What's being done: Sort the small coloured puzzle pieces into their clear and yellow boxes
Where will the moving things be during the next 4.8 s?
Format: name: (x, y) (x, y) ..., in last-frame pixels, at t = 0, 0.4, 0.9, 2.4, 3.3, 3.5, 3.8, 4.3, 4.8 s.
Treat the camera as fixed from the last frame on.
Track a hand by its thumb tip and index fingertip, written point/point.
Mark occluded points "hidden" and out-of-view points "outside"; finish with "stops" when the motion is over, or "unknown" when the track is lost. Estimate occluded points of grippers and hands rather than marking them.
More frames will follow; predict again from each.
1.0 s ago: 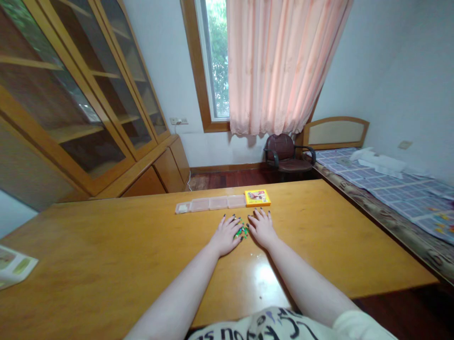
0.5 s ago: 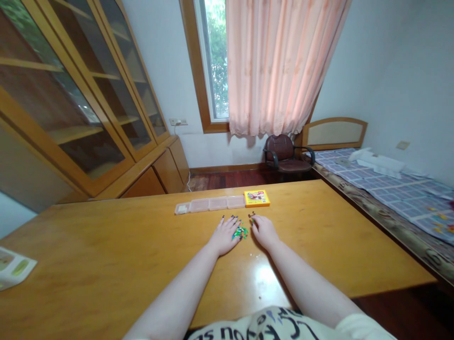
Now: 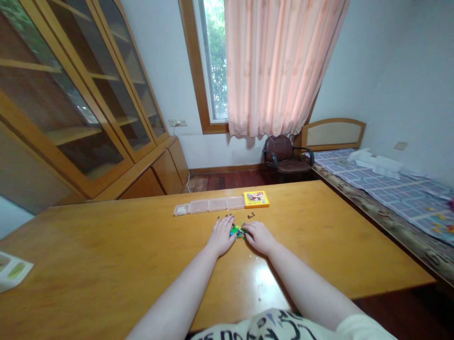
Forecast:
left hand: (236, 233)/(235, 219) (227, 223)/(226, 212) (232, 223)/(229, 214) (225, 216)/(223, 207) (225, 217)/(222, 206) (224, 217)/(222, 207) (225, 217)/(222, 206) (213, 212)/(205, 205) (192, 211)/(186, 204)
right hand: (245, 235)/(241, 230) (237, 229)/(236, 218) (247, 222)/(248, 216) (255, 208)/(258, 199) (253, 210)/(253, 200) (242, 212)/(240, 201) (237, 211)/(237, 200) (261, 205)/(260, 199) (260, 207)/(260, 200)

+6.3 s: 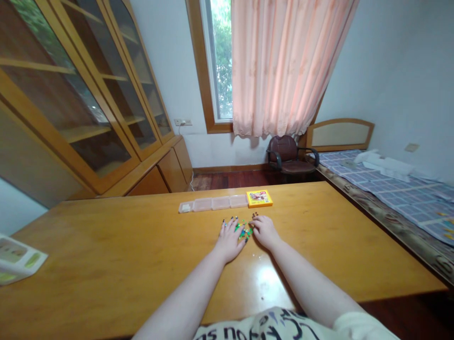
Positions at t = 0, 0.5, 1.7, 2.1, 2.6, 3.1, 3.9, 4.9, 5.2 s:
pile of small multicoloured puzzle pieces: (242, 231) (245, 232) (244, 232) (247, 235) stops
left hand: (245, 240)/(245, 226) (254, 236)/(252, 222) (245, 233)/(244, 220) (246, 233)/(247, 222) (250, 229)/(251, 219) (242, 224)/(242, 216) (240, 228)/(245, 226) (240, 229)/(243, 227) (244, 232)/(247, 223)
right hand: (255, 227)/(249, 225) (257, 225)/(252, 224) (252, 225)/(250, 218) (255, 221)/(252, 216) (262, 216)/(257, 213) (259, 220)/(255, 218) (257, 225)/(252, 221) stops

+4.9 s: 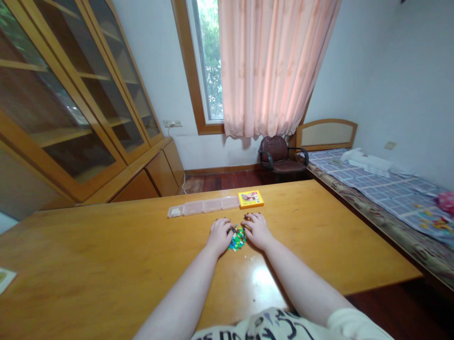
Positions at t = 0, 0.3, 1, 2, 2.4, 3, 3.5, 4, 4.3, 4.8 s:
right hand: (245, 229)/(242, 224) (246, 227)/(243, 222) (247, 228)/(242, 224) (247, 228)/(245, 230) (248, 226)/(248, 231) (247, 224)/(245, 226) (246, 226)/(246, 233) (246, 226)/(245, 227) (247, 224)/(246, 227) (242, 232)/(239, 232)

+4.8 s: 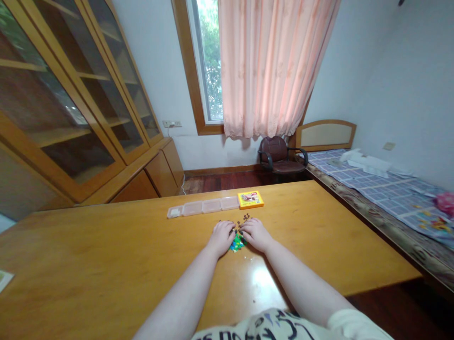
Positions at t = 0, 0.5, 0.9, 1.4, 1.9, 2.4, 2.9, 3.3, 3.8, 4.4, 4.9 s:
pile of small multicoloured puzzle pieces: (238, 243) (236, 242) (238, 242) (238, 242) (238, 242) (238, 242) (237, 242) (237, 242) (239, 241) (249, 235) (245, 236)
left hand: (235, 232)/(237, 226) (230, 227)/(233, 224) (232, 229)/(235, 225) (234, 233)/(239, 228) (234, 231)/(237, 226) (232, 230)/(236, 224) (233, 230)/(236, 224) (229, 227)/(233, 224) (240, 250)/(236, 225) (254, 238)/(249, 216) (233, 215)/(235, 212)
right hand: (241, 233)/(239, 232) (240, 236)/(235, 230) (247, 225)/(245, 216) (246, 226)/(245, 216) (252, 219)/(249, 221) (242, 230)/(240, 221) (240, 232)/(240, 218) (252, 222)/(252, 223) (248, 224)/(245, 222) (252, 215)/(249, 213) (262, 208)/(261, 215)

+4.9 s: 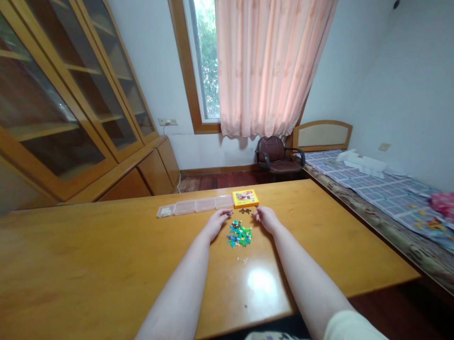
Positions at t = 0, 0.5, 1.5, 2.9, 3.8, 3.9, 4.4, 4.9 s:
left hand: (227, 215)/(230, 211) (226, 219)/(233, 216) (228, 222)/(237, 219) (229, 221)/(236, 224) (230, 223)/(236, 227) (229, 221)/(235, 226) (230, 224)/(237, 227) (230, 223)/(239, 224)
right hand: (257, 206)/(256, 214) (247, 220)/(241, 220) (245, 217)/(245, 224) (242, 218)/(247, 227) (242, 217)/(246, 226) (242, 217)/(245, 226) (243, 215)/(245, 224) (245, 214)/(245, 222)

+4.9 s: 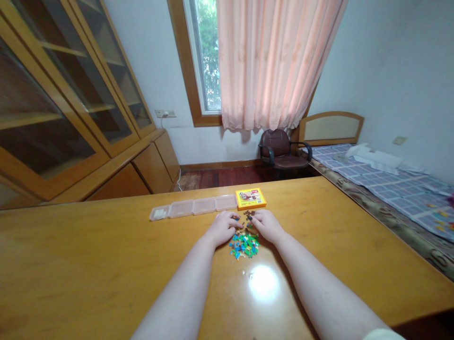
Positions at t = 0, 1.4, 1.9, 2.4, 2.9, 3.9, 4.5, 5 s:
left hand: (233, 228)/(243, 229) (233, 228)/(244, 224) (234, 230)/(245, 223) (234, 230)/(244, 222) (233, 227)/(243, 221) (229, 222)/(238, 223) (230, 222)/(239, 222) (229, 219)/(236, 219)

